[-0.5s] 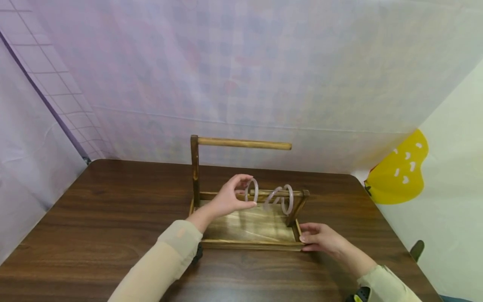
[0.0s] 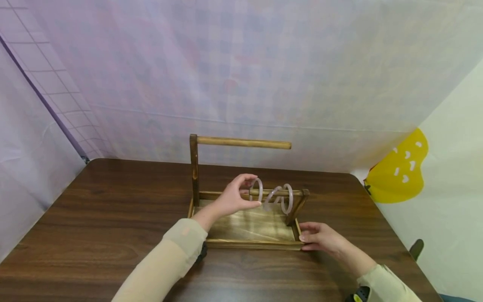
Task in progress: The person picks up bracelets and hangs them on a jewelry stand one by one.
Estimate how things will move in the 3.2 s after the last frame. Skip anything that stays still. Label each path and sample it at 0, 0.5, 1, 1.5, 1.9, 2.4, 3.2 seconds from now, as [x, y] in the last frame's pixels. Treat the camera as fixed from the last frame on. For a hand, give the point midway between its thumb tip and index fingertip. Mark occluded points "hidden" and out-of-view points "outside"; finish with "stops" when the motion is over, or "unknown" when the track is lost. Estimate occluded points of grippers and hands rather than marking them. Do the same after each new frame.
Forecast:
left hand: [265, 188] [270, 189] [270, 190] [269, 189] [264, 188] [259, 189] [252, 190]

